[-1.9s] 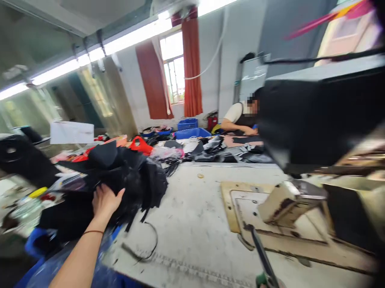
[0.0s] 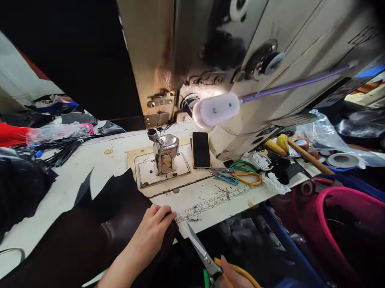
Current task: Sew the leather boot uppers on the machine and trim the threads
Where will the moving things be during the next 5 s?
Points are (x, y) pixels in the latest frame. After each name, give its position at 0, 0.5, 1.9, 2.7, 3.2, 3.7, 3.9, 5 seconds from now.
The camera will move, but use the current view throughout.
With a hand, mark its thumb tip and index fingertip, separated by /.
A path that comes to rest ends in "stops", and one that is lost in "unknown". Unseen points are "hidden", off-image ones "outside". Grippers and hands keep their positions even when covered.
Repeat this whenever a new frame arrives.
scissors with yellow and green handles: (212, 268) (196, 280) (185, 280) (173, 271) (165, 264) (163, 246) (173, 235) hidden
dark brown leather boot upper: (105, 236) (101, 241) (99, 257) (102, 246) (102, 244) (101, 245) (102, 246) hidden
left hand: (164, 219)/(177, 213) (168, 228)/(172, 230) outside (160, 252)/(163, 265) (156, 254)/(157, 270) (148, 270)/(146, 283) (149, 281)/outside unknown
right hand: (219, 252)/outside (203, 259)/outside (193, 257)/outside unknown

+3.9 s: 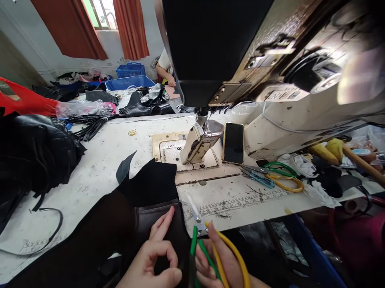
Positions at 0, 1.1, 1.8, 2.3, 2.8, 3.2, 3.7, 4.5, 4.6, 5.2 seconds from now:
scissors with yellow and green handles: (201, 227) hidden hidden (223, 270) (222, 262) (220, 266) (204, 269) (192, 260) (191, 259) (184, 261)
dark brown leather boot upper: (131, 224) hidden hidden (142, 225) (140, 225) (142, 222) (144, 226) (145, 226) (145, 226) (148, 237)

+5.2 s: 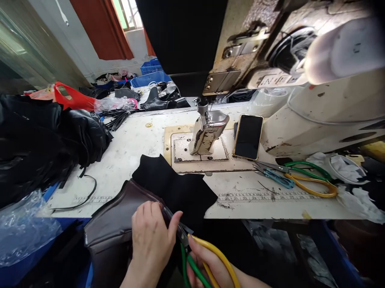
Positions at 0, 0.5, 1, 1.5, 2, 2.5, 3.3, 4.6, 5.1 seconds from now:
scissors with yellow and green handles: (183, 238) (194, 265) (192, 251) (194, 249) (192, 246) (197, 246) (198, 245) (191, 248) (186, 244)
dark brown leather boot upper: (153, 210) (163, 220) (159, 216) (158, 214) (152, 214) stops
left hand: (174, 211)/(163, 213) (168, 235)/(171, 245) (168, 231)/(169, 246) (167, 231)/(168, 244) (156, 226)/(160, 241) (155, 225)/(157, 241) (156, 226)/(158, 242) (160, 236)/(160, 248) (159, 238)/(159, 250)
right hand: (188, 234)/(190, 284) (203, 254)/outside (202, 237)/outside (201, 236)/outside (197, 236)/outside (205, 230)/outside (204, 235)/outside (197, 237)/outside (196, 231)/(195, 286)

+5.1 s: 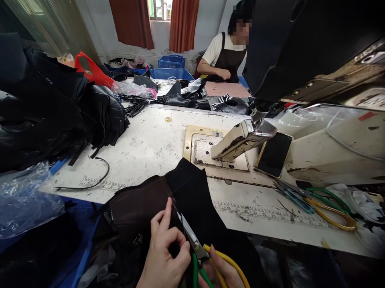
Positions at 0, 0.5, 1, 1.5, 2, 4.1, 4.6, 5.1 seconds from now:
scissors with yellow and green handles: (200, 250) (200, 248) (193, 240) (187, 229) (184, 232) hidden hidden (176, 246)
dark brown leather boot upper: (171, 210) (172, 207) (169, 205) (166, 205) (165, 203) (163, 186) (148, 169) (151, 167)
left hand: (179, 240)/(179, 253) (176, 212)/(176, 218) (175, 213)/(178, 223) (174, 216)/(176, 227) (170, 201)/(169, 208) (126, 151)/(129, 161) (115, 189)/(115, 184) (127, 212)/(137, 208)
right hand: (212, 238)/outside (204, 240)/outside (200, 228)/(196, 281) (196, 218)/(189, 271) (189, 220)/(181, 272) unknown

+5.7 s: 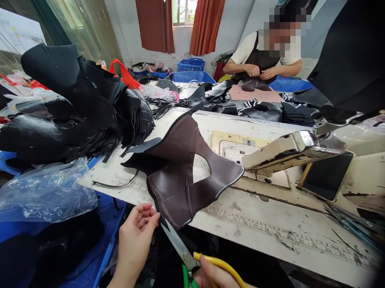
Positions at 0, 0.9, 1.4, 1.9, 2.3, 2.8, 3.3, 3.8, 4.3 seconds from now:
scissors with yellow and green handles: (189, 261) (206, 264) (211, 274) (214, 274) (262, 278) (292, 282) (294, 271) (281, 262) (259, 245)
dark brown leather boot upper: (180, 172) (186, 176) (192, 177) (197, 179) (198, 182) (226, 203) (229, 203) (222, 202) (215, 203)
left hand: (159, 213)/(150, 208) (181, 227)/(173, 223) (192, 239)/(185, 234) (196, 239)/(195, 239) (197, 230)/(192, 229) (259, 252)/(238, 245) (290, 265)/(263, 251) (241, 247)/(218, 231) (246, 261)/(223, 243)
right hand: (200, 247)/outside (213, 244)/outside (222, 259)/outside (225, 257)/outside outside outside outside outside (301, 265)/(284, 253)

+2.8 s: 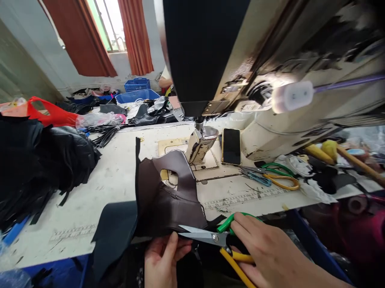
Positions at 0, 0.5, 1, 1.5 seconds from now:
scissors with yellow and green handles: (219, 238) (219, 229) (212, 227) (200, 223)
dark brown leather boot upper: (159, 204) (159, 204) (157, 205) (149, 209)
left hand: (180, 232)/(177, 233) (195, 229)/(192, 227) (169, 236)/(161, 231) (168, 245)/(165, 239)
right hand: (243, 248)/(235, 243) (245, 235)/(237, 233) (238, 228)/(233, 230) (224, 221)/(214, 219)

